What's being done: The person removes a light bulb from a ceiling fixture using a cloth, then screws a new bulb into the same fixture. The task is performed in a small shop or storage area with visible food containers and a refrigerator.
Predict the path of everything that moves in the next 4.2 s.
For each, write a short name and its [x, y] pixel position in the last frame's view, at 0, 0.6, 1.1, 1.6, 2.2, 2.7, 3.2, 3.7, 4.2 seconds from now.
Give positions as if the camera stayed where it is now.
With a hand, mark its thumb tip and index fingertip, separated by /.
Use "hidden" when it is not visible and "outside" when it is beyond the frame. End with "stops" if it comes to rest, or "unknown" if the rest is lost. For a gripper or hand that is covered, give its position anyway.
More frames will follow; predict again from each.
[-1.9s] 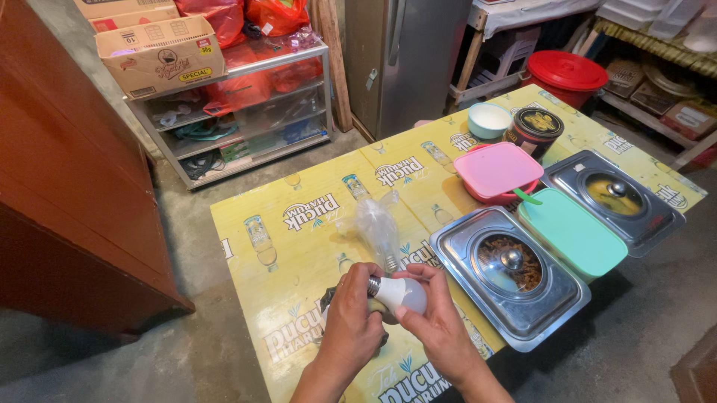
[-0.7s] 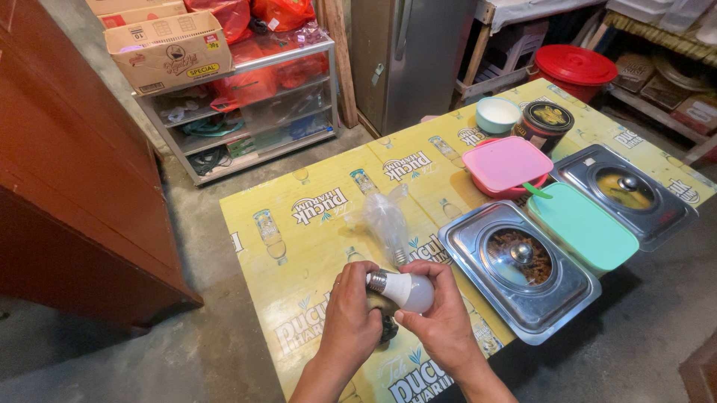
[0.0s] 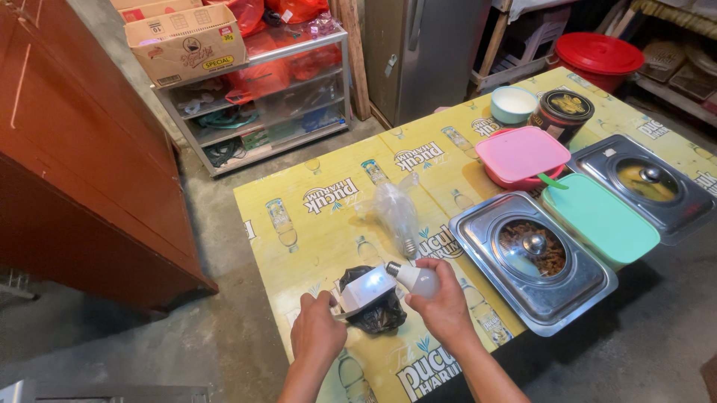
small white LED bulb: [416, 279] [423, 299] [408, 288] [425, 279] [429, 288] [415, 297] [417, 288] [426, 289] [423, 305]
small white bulb box: [366, 289] [361, 286] [359, 274] [372, 268] [390, 288] [388, 297] [378, 311] [376, 310] [383, 312]
olive-beige cloth: [336, 310] hidden hidden hidden [360, 255] [365, 272] [371, 273] [378, 274] [360, 258]
left hand: [333, 323]/[331, 304] [333, 308]/[338, 298] [344, 237]/[352, 233] [360, 232]/[371, 231] [370, 293]/[372, 291] [377, 316]/[376, 315] [373, 274]/[378, 270] [364, 272]/[374, 264] [369, 293]/[372, 286]
right hand: [407, 297]/[417, 265] [420, 314]/[425, 285] [391, 301]/[391, 269] [405, 284]/[417, 269] [428, 282]/[430, 280] [413, 296]/[416, 285] [420, 284]/[417, 273] [428, 281]/[413, 267] [419, 292]/[417, 289]

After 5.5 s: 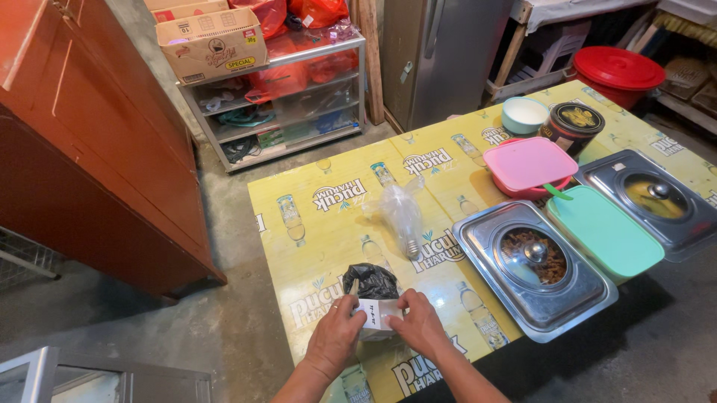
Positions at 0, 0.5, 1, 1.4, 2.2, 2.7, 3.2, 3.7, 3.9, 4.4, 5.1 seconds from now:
small white bulb box: [378, 317] [377, 317] [372, 321] [371, 320] [378, 315] [375, 300] [366, 312] [366, 312] hidden hidden hidden
olive-beige cloth: [354, 289] [351, 286] hidden hidden hidden hidden hidden hidden hidden [709, 328] [715, 253]
left hand: [356, 327]/[360, 320] [357, 323]/[361, 312] [370, 324]/[368, 302] [370, 325]/[365, 307] [377, 322]/[375, 305] [353, 292]/[351, 276] [425, 274]/[428, 264] [582, 277]/[578, 273] [649, 287]/[641, 264] [684, 312]/[697, 274] [689, 274]/[714, 224]
right hand: [389, 320]/[402, 307] [390, 323]/[389, 292] [390, 321]/[379, 312] [382, 321]/[383, 311] [388, 318]/[383, 312] [397, 314]/[404, 300] [441, 286]/[431, 279] [568, 299]/[544, 260] [630, 288]/[592, 264] [682, 318]/[701, 322] [692, 256]/[693, 246]

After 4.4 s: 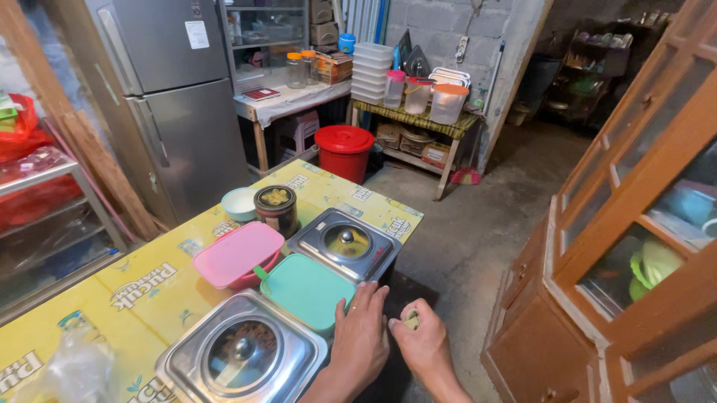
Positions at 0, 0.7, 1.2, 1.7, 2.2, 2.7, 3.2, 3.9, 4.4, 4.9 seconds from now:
olive-beige cloth: [411, 321] [413, 259] [409, 243] [427, 209] [447, 167] [434, 152] [403, 151] [354, 136] [315, 132] [283, 131]
left hand: [383, 321]/[381, 288] [402, 283]/[401, 242] [410, 251]/[415, 210] [428, 213]/[427, 196] [452, 187]/[445, 176] [428, 166]/[423, 159] [405, 155]/[395, 142] [375, 136]/[347, 118] [321, 134]/[312, 129] [291, 133]/[283, 132]
right hand: [395, 322]/[407, 319] [407, 266]/[406, 258] [406, 261]/[416, 233] [423, 206]/[414, 215] [441, 165]/[449, 165] [427, 148]/[430, 146] [397, 152]/[396, 154] [352, 141]/[340, 139] [318, 138]/[312, 138] [285, 132]/[277, 129]

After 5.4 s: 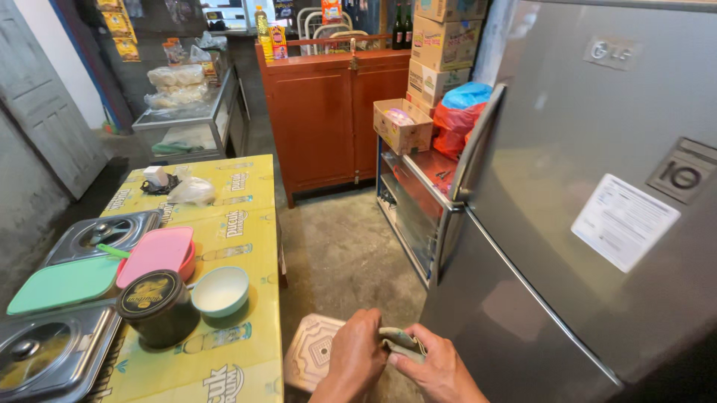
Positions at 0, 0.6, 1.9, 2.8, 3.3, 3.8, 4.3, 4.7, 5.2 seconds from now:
olive-beige cloth: [401, 343] [366, 268] hidden [222, 148] [199, 126] [173, 128] [134, 121] [101, 128] [68, 86]
left hand: [385, 341]/[375, 330] [346, 273]/[354, 240] [273, 213]/[269, 172] [209, 140]/[191, 121] [201, 130]/[162, 103] [158, 119]/[128, 99] [128, 116]/[88, 87] [84, 115]/[49, 85] [46, 69]/[10, 25]
right hand: [396, 357]/[402, 341] [381, 276]/[377, 263] [282, 213]/[268, 199] [218, 145]/[198, 119] [200, 135]/[161, 93] [161, 125]/[135, 96] [134, 124]/[107, 76] [103, 120]/[76, 83] [82, 88]/[44, 32]

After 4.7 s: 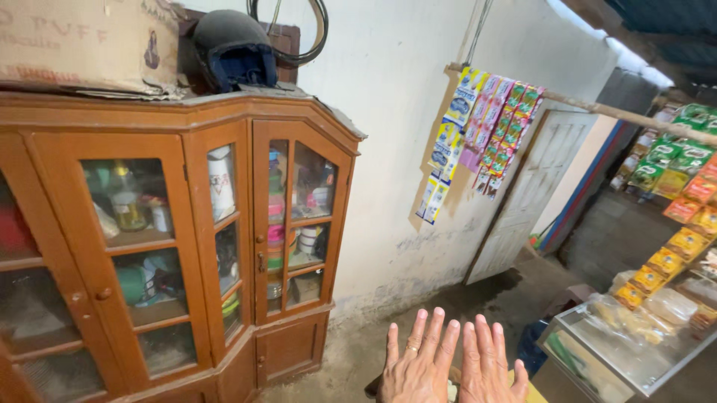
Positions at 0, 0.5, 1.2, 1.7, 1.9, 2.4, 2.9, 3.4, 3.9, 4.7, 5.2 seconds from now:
olive-beige cloth: [451, 388] [460, 354] [452, 288] [457, 223] [472, 195] [465, 140] [442, 113] [456, 105] [485, 68] outside outside
left hand: [450, 366]/[450, 320] [457, 332]/[467, 284] [441, 273]/[475, 221] [442, 207]/[483, 158] [440, 189]/[473, 163] [456, 158]/[455, 136] [447, 119]/[447, 116] [432, 56]/[435, 53] [454, 25]/[448, 4] outside outside
right hand: [462, 367]/[473, 326] [473, 345]/[489, 291] [472, 301]/[491, 230] [465, 240]/[466, 207] [484, 202]/[484, 182] [499, 148]/[487, 124] [510, 101]/[495, 85] [485, 127]/[490, 101] [443, 80]/[487, 59] outside outside

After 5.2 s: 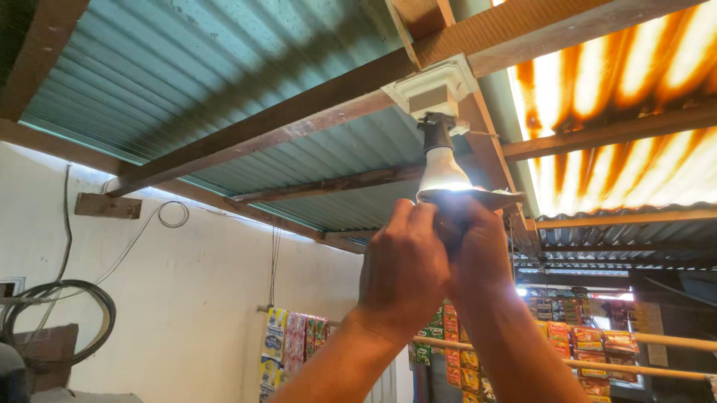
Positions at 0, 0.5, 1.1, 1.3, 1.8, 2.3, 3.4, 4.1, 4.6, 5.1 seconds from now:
large white light bulb: [444, 181] [452, 175] [451, 182] [449, 182] [455, 177] [454, 183] [459, 174] [455, 170] stops
left hand: [437, 230]/[434, 215] [458, 199]/[420, 206] [431, 202]/[427, 213] [424, 208]/[431, 222] [436, 197]/[437, 213] [426, 197]/[440, 211] [456, 190]/[448, 205] [456, 191]/[459, 197] [457, 189]/[466, 195] [451, 191]/[470, 192]
right hand: [450, 186]/[442, 184] [471, 196]/[485, 185] [473, 209]/[494, 198] [473, 219]/[481, 197] [463, 223]/[487, 197] [486, 203]/[483, 198] [499, 195]/[495, 190] [485, 173]/[468, 180] [480, 168]/[463, 176] [487, 172]/[457, 183]

